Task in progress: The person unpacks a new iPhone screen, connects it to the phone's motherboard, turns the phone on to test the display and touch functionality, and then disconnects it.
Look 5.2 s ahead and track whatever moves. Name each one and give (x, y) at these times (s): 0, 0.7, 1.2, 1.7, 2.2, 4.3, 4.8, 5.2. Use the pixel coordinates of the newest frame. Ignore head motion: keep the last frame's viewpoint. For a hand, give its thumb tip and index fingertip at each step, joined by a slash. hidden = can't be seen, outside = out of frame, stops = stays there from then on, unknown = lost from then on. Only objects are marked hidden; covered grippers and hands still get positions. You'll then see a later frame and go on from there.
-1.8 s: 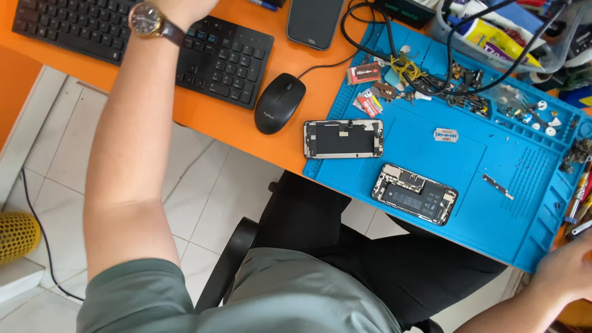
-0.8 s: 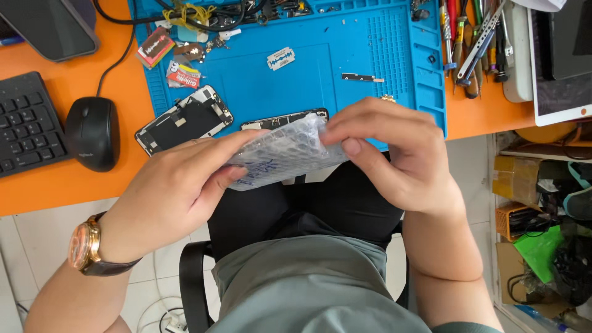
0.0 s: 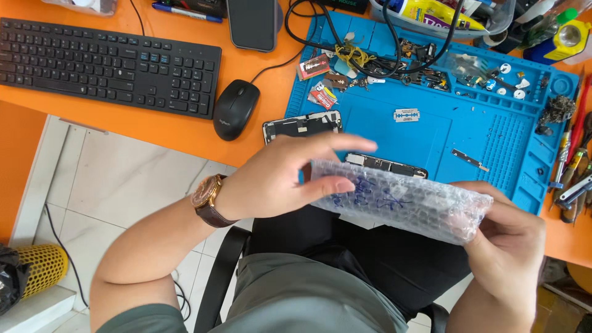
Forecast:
bubble wrap pouch with blue writing: (398, 201) (335, 151) (341, 163) (364, 173) (338, 171) hidden hidden hidden
new iPhone screen with white stickers: (393, 200) (336, 155) (344, 169) (367, 178) (344, 177) (520, 194) (473, 191) (454, 218)
left hand: (347, 192)/(368, 152) (288, 167)/(331, 113) (274, 183)/(332, 111) (312, 191)/(367, 127) (278, 191)/(343, 124) unknown
right hand: (450, 221)/(446, 206) (390, 202)/(388, 190) (380, 218)/(376, 204) (398, 221)/(394, 210) (390, 219)/(381, 212) (566, 251)/(556, 220) (522, 247)/(510, 243) (500, 262)/(488, 258)

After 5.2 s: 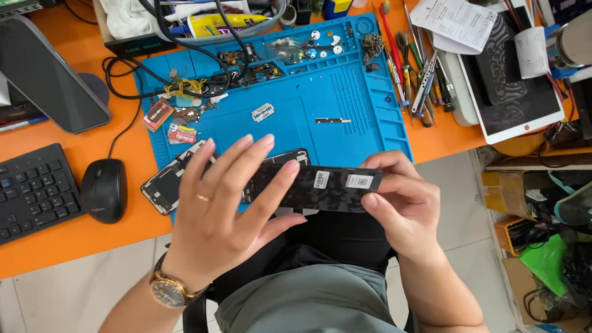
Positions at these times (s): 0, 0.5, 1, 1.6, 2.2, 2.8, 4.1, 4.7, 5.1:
new iPhone screen with white stickers: (313, 188) (302, 194) (205, 167) (285, 145) (274, 159) (266, 159) (268, 157) (269, 158) (275, 162)
left hand: (307, 214)/(294, 170) (289, 183)/(298, 164) (235, 213)/(235, 142) (246, 199)/(265, 163) (211, 192)/(237, 185) (241, 195)/(213, 142) (238, 173)/(252, 154) (239, 173)/(254, 157) (236, 181)/(257, 163)
right hand: (366, 200)/(364, 199) (343, 203)/(343, 202) (331, 194)/(313, 165) (295, 196)/(286, 196) (349, 154)/(328, 147) (325, 158)/(322, 148) (278, 180)/(265, 173) (274, 182)/(264, 179) (274, 182)/(266, 180)

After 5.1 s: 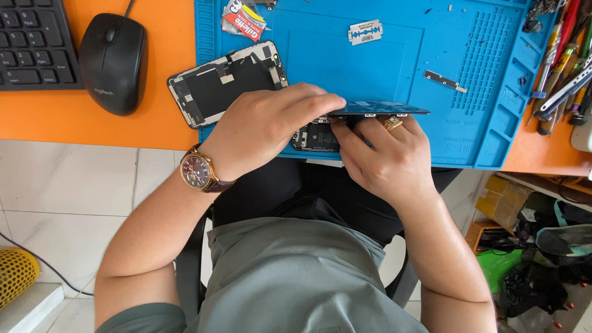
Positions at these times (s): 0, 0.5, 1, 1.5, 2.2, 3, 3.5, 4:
new iPhone screen with white stickers: (359, 109) (361, 106) (359, 102) (361, 98) (359, 96) (360, 106) stops
left hand: (294, 113)/(338, 103) (295, 113)/(354, 103) (289, 110)/(350, 96) (313, 112)/(354, 93) (321, 106)/(348, 91) (339, 112)/(345, 107) (341, 110)/(341, 100) (342, 110)/(341, 99)
right hand: (347, 136)/(335, 127) (351, 132)/(334, 126) (350, 132)/(333, 127) (342, 136)/(333, 126) (345, 135)/(335, 128) (356, 137)/(344, 128) stops

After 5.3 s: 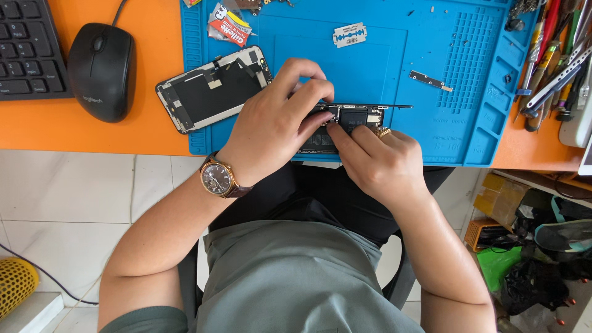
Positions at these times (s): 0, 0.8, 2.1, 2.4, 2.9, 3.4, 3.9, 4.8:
silver butterfly knife: (557, 83) (557, 83) (557, 83) (557, 83) (557, 83) (557, 83) (557, 83) (580, 81)
left hand: (331, 112)/(326, 101) (333, 115)/(327, 100) (334, 113)/(331, 93) (333, 113)/(330, 95) (333, 112)/(332, 95) (332, 117)/(335, 100) (315, 119)/(319, 109) (315, 123)/(317, 110)
right hand: (340, 138)/(329, 130) (340, 137)/(331, 132) (353, 134)/(336, 132) (352, 134)/(337, 132) (353, 134)/(339, 132) (463, 147)/(451, 138) (581, 91)/(575, 100) (572, 78)/(585, 99)

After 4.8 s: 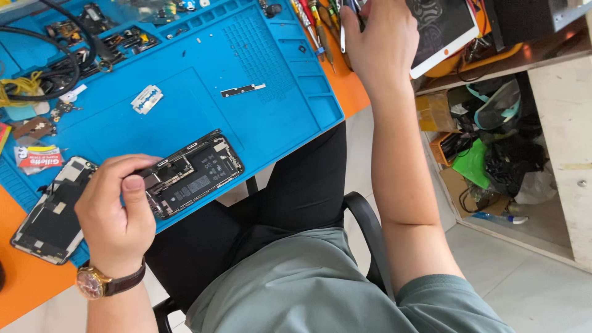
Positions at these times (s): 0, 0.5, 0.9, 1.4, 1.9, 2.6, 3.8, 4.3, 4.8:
new iPhone screen with white stickers: (171, 155) (156, 156) (157, 154) (151, 155) stops
yellow precision screwdriver: hidden hidden (276, 152) (222, 230) (228, 190) (223, 188) stops
left hand: (135, 183)/(151, 165) (124, 179)/(148, 162) (127, 173)/(149, 159) (122, 174)/(146, 161) (120, 175)/(145, 162) (122, 175)/(145, 161) (125, 176)/(145, 161) stops
right hand: (347, 13)/(367, 22) (327, 13)/(337, 27) (279, 141)/(268, 163) (206, 228)/(205, 223) (205, 184)/(210, 182) (199, 183)/(204, 182) stops

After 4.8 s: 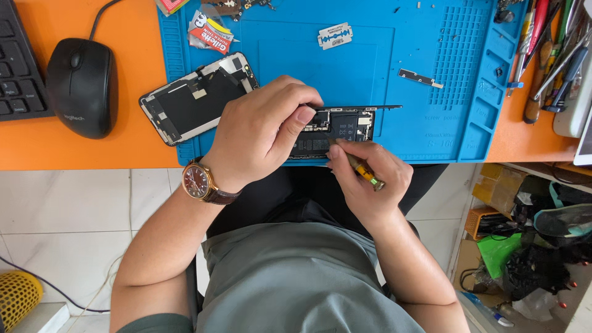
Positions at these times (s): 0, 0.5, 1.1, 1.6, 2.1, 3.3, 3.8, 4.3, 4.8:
yellow precision screwdriver: (359, 167) (358, 168) (363, 211) (336, 179) (332, 177) (327, 176) (325, 174) (322, 175) (430, 186)
right hand: (335, 153)/(341, 151) (334, 154)/(339, 151) (360, 207)/(348, 195) (333, 157)/(319, 140) (331, 155)/(318, 138) (328, 155)/(318, 137) (326, 156)/(317, 138) (325, 156)/(317, 137) (442, 183)/(407, 172)

